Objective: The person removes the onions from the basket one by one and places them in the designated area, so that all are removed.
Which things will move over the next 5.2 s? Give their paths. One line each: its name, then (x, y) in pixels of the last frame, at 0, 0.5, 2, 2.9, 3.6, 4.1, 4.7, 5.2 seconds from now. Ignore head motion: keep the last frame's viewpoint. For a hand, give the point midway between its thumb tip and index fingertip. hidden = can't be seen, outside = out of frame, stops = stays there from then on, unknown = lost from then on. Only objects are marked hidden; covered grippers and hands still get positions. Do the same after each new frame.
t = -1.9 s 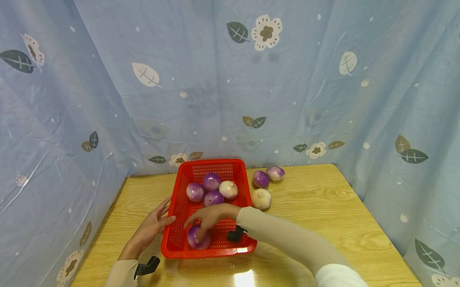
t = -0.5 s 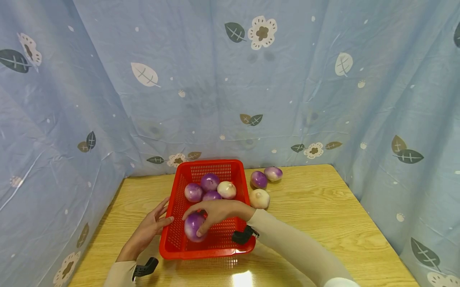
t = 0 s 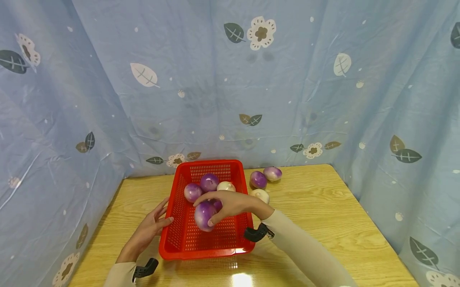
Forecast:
purple onion: (206, 216) (220, 204) (268, 183) (276, 183) (274, 186) stops
right hand: (201, 218) (217, 205) (269, 179) (276, 179) (275, 182) (279, 180) (278, 170) (269, 172)

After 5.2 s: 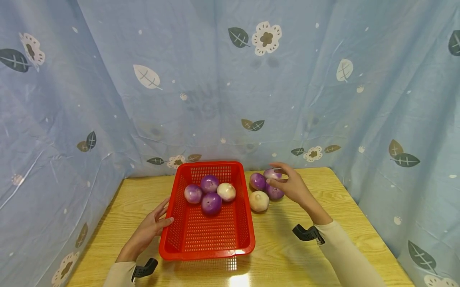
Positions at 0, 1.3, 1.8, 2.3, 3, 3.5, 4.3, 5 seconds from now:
large purple onion: (211, 204) (211, 204) (211, 204) (211, 203) (207, 208) (206, 209) (200, 203) (216, 195)
right hand: (270, 173) (226, 191) (212, 198) (208, 200) (202, 207) (202, 206) (196, 202) (213, 194)

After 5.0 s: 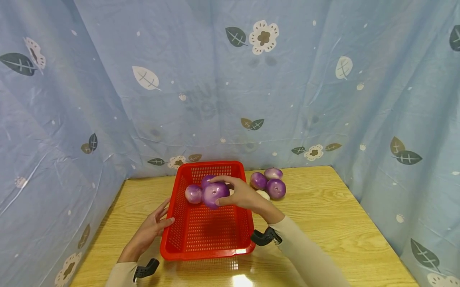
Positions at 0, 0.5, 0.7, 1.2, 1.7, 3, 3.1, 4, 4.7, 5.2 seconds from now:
large purple onion: (216, 195) (230, 190) (238, 186) (257, 181) (274, 182) (298, 175) (298, 176) (294, 178) (292, 181) (301, 185)
right hand: (213, 194) (228, 189) (238, 183) (256, 179) (273, 177) (299, 171) (299, 171) (294, 172) (295, 173) (301, 167)

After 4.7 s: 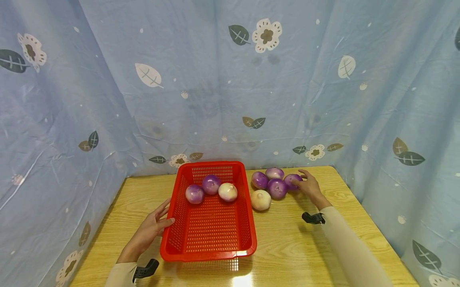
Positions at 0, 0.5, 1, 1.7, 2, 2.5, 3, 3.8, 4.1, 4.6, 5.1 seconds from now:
large purple onion: (293, 183) (302, 187) stops
right hand: (298, 176) (303, 169) (302, 167) (289, 166) (280, 171) (260, 176) (238, 185) (209, 191) (202, 190) (197, 192) (192, 194)

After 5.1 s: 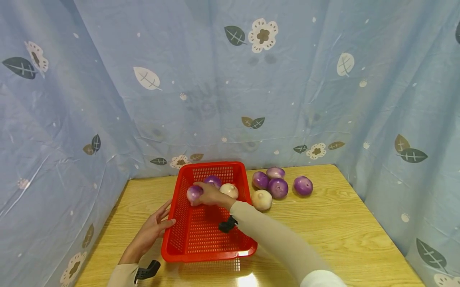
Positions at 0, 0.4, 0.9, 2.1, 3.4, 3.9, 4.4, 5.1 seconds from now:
purple and white onion: (195, 194) (194, 197) (193, 201) (195, 193) (229, 187) (248, 186) (265, 189) (280, 194)
right hand: (193, 194) (190, 198) (188, 203) (189, 195) (228, 188) (247, 187) (265, 189) (279, 194)

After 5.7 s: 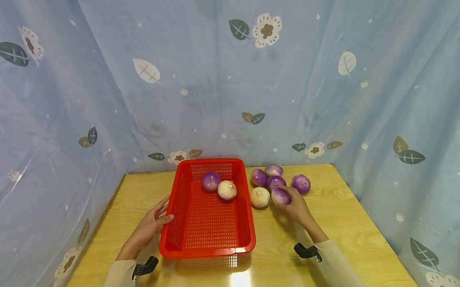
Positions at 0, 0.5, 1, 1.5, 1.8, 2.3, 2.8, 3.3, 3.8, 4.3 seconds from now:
right hand: (280, 197) (280, 198) (284, 197) (287, 191) (282, 185) (270, 183) (253, 185) (237, 187) (222, 189) (215, 187)

